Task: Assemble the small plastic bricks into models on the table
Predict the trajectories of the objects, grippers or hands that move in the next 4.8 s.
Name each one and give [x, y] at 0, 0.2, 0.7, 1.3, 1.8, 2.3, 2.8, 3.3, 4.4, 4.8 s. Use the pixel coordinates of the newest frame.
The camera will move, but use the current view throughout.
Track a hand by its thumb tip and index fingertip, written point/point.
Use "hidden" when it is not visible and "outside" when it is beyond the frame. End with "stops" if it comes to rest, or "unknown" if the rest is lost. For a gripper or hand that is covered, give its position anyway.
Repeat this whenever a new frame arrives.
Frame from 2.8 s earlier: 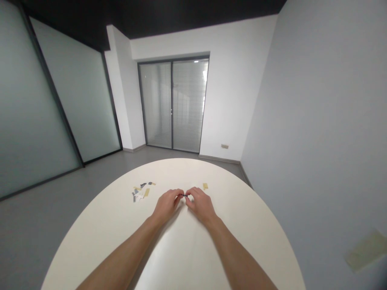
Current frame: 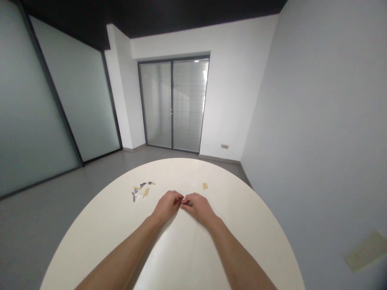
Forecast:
small gray brick piece: [183, 200] [182, 200] [182, 198] [184, 188] [185, 182] stops
left hand: [179, 201]/[184, 200] [179, 200]/[183, 200] [176, 198]/[179, 195] [175, 195]/[178, 193] [176, 196]/[179, 193] [176, 196]/[179, 193] [176, 198]/[179, 193] [166, 194]/[164, 187] [164, 193]/[160, 186] [166, 194]/[164, 186]
right hand: [183, 206]/[182, 205] [183, 206]/[183, 205] [184, 202]/[182, 203] [184, 199]/[183, 190] [183, 192]/[183, 185] [183, 191]/[183, 183] [185, 196]/[183, 189] [185, 197]/[183, 193] stops

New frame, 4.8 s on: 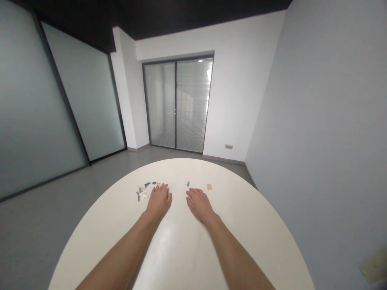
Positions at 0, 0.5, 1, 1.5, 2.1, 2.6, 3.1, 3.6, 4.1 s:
long tan brick plate: hidden [173, 194] [183, 195] [186, 197] stops
left hand: [169, 194]/[168, 185] [174, 196]/[177, 186] [182, 199]/[186, 192] [183, 199]/[189, 196] [184, 199]/[186, 195] [183, 199]/[186, 196] [182, 199]/[185, 198] [182, 198]/[184, 199] [181, 197]/[183, 195]

